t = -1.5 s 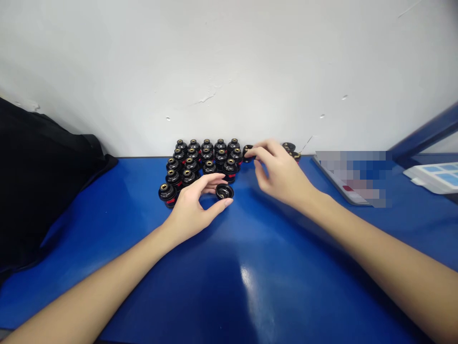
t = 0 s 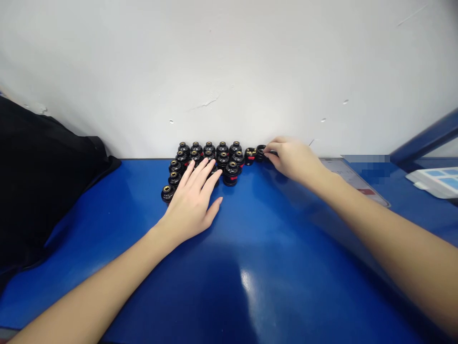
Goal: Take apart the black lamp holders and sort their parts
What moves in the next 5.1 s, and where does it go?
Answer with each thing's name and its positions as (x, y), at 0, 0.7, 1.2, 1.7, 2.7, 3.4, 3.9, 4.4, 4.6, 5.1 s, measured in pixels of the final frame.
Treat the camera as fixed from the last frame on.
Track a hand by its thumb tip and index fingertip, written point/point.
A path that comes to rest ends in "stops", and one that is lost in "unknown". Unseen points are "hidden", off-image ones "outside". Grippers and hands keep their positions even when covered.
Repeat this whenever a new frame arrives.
black lamp holder body with brass terminals: (238, 162) (238, 163) (242, 179) (245, 199) (236, 204) stops
black lamp holder cap: (238, 156) (238, 156) (244, 172) (245, 192) (223, 202) stops
left hand: (219, 197)/(224, 171) (219, 197)/(222, 168) (220, 198)/(225, 169) (226, 202)/(238, 178) (230, 210)/(234, 200) (232, 208)/(233, 205) (231, 212)/(232, 198) stops
right hand: (267, 152)/(264, 157) (241, 173)/(231, 167) (245, 180)/(240, 169) (238, 207)/(239, 202) (236, 218)/(241, 206) (240, 217)/(237, 207) (243, 205)/(245, 197) (242, 210)/(239, 191) (242, 210)/(237, 194) (238, 215)/(236, 193)

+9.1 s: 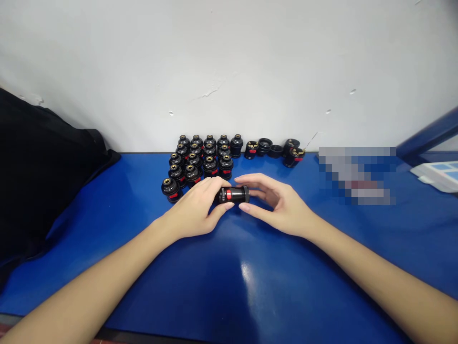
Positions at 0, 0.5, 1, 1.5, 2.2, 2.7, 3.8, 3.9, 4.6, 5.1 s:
black threaded shade ring: (246, 194) (247, 194) (247, 193) (248, 194) (251, 183) (260, 170) (276, 146) stops
left hand: (231, 203)/(233, 192) (232, 203)/(234, 192) (232, 202)/(233, 191) (231, 202)/(234, 191) (230, 200)/(231, 188) (230, 201)/(231, 189) (230, 202)/(231, 190) (230, 202)/(231, 190) (232, 202)/(227, 184) (236, 199)/(227, 192)
right hand: (242, 205)/(236, 186) (241, 208)/(237, 186) (241, 204)/(240, 187) (241, 205)/(242, 189) (248, 195)/(257, 178) (259, 179)/(259, 180) (280, 148)/(278, 149) (279, 149)/(277, 149) (236, 177)/(237, 199) (239, 184)/(239, 205)

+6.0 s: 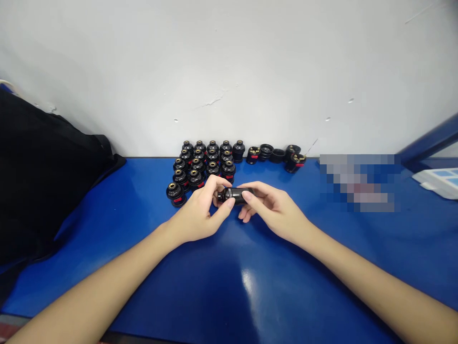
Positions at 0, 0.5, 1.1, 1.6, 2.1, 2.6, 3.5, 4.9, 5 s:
black lamp holder body with brass terminals: (240, 196) (243, 196) (245, 195) (243, 195) (246, 198) (254, 182) (257, 170) (258, 163) (258, 163)
black lamp holder cap: (225, 195) (229, 194) (230, 194) (229, 196) (228, 197) (226, 193) (230, 191) (246, 178) (255, 161)
left hand: (233, 199)/(230, 189) (236, 199)/(236, 188) (236, 206)/(239, 187) (237, 205)/(237, 192) (236, 204)/(236, 193) (234, 202)/(235, 184) (233, 202)/(235, 183) (232, 201)/(236, 173) (229, 199)/(235, 171)
right hand: (240, 196)/(233, 190) (245, 206)/(243, 207) (244, 196)/(241, 189) (245, 206)/(251, 204) (246, 206)/(262, 213) (251, 190)/(258, 174) (255, 185)/(255, 167) (256, 186)/(246, 188) (264, 167)/(254, 169)

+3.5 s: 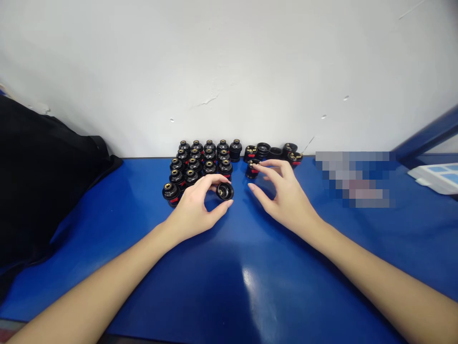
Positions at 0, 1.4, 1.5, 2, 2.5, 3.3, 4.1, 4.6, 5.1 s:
black lamp holder cap: (225, 191) (241, 177) (251, 161) (265, 145) (265, 145) hidden (265, 144) stops
black lamp holder with red switch: (235, 150) (235, 150) (235, 150) (235, 150) (235, 150) (237, 156) (240, 186) (237, 188) (233, 193)
left hand: (229, 201)/(231, 182) (228, 201)/(232, 173) (225, 198)/(231, 171) (223, 201)/(234, 177) (221, 199)/(231, 176) (221, 200)/(233, 177) (223, 201)/(234, 175) (222, 200)/(235, 172) (229, 202)/(231, 188)
right hand: (251, 184)/(251, 166) (252, 185)/(242, 187) (259, 166)/(250, 168) (270, 146)/(266, 150) (267, 148)/(262, 143) (247, 153)/(233, 150) (240, 190)/(236, 179) (238, 198)/(231, 185) (239, 198)/(239, 190)

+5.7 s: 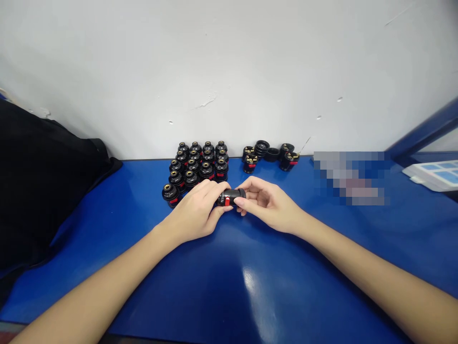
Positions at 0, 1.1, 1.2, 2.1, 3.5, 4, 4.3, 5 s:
right hand: (234, 201)/(240, 198) (238, 206)/(234, 185) (239, 202)/(234, 187) (238, 212)/(232, 185) (237, 205)/(234, 188) (238, 210)/(233, 188) (236, 209)/(231, 191) (237, 196)/(232, 194)

